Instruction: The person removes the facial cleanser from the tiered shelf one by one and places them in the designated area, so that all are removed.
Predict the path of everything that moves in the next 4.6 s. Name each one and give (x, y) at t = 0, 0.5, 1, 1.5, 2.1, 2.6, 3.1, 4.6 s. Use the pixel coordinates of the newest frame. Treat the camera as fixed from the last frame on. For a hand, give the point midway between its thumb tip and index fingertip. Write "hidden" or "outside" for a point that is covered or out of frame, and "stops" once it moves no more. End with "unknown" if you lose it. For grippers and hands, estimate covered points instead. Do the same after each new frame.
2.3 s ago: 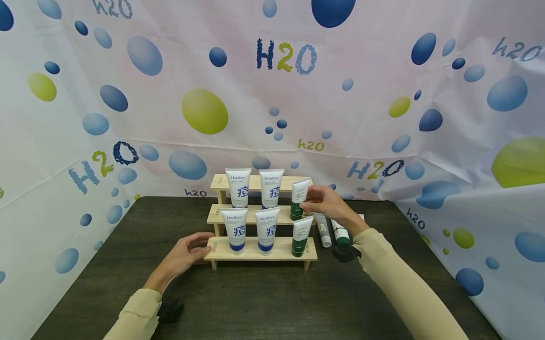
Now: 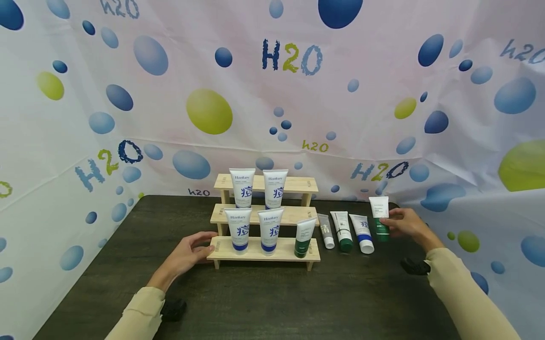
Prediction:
small white and green cleanser tube: (381, 218) (385, 226) (383, 229) (383, 233) stops
right hand: (385, 218) (390, 224) (388, 228) (388, 232) (388, 233) (387, 234) (389, 234) (332, 196)

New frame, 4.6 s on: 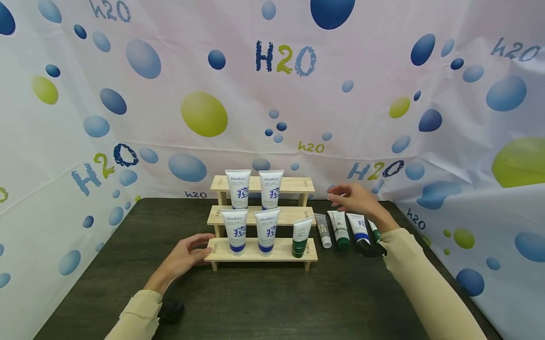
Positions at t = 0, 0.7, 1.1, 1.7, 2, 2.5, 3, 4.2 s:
white and blue cleanser tube: (270, 191) (270, 191) (270, 191) (270, 191) (270, 191) (270, 191) (274, 189) (318, 184)
right hand: (328, 196) (299, 192) (285, 191) (275, 191) (273, 192) (271, 192) (277, 188) (320, 182)

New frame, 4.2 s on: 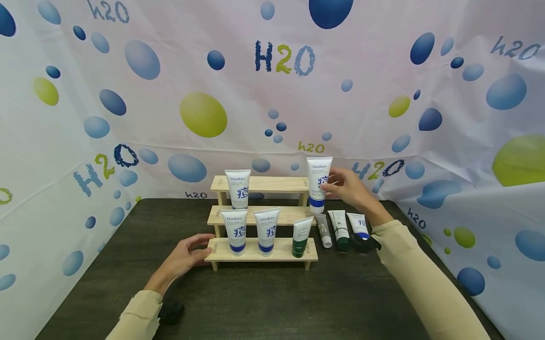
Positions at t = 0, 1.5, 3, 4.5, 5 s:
white and blue cleanser tube: (318, 183) (364, 198) (392, 215) (401, 233) (401, 235)
right hand: (320, 182) (367, 195) (398, 213) (407, 229) unknown

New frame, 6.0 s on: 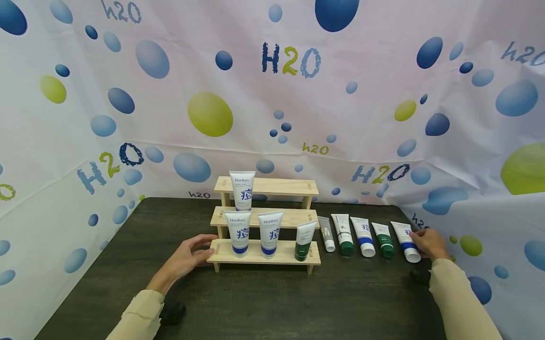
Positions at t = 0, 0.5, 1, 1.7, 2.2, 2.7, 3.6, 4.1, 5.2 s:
white and blue cleanser tube: (243, 192) (243, 192) (243, 192) (243, 192) (243, 192) (243, 192) (242, 191) (247, 186) (346, 173)
right hand: (415, 237) (415, 232) (373, 195) (318, 184) (294, 184) (265, 185) (243, 193) (248, 184) (348, 163)

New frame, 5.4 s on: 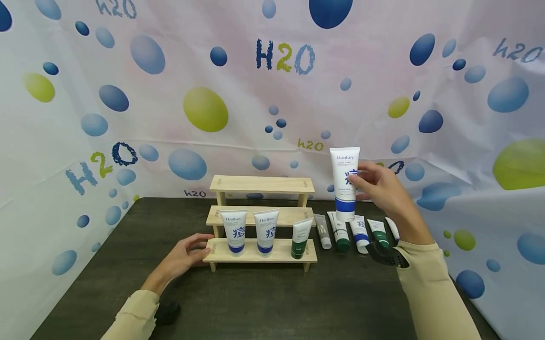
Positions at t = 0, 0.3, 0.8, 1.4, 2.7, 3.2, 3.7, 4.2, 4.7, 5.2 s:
white and blue cleanser tube: (345, 183) (358, 200) (370, 217) (391, 245) (404, 281) (407, 282) (413, 283) stops
right hand: (348, 171) (359, 187) (372, 204) (397, 231) (407, 274) unknown

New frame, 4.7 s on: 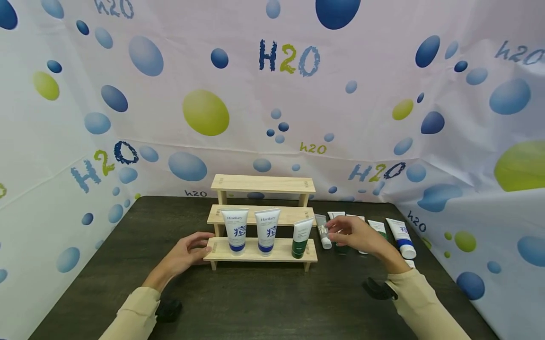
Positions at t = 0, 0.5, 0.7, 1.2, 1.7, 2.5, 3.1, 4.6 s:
small white and green cleanser tube: (301, 238) (301, 238) (301, 238) (301, 238) (302, 238) (333, 232) (361, 253) (384, 282)
right hand: (325, 233) (307, 231) (303, 233) (299, 239) (300, 239) (333, 231) (363, 246) (387, 265)

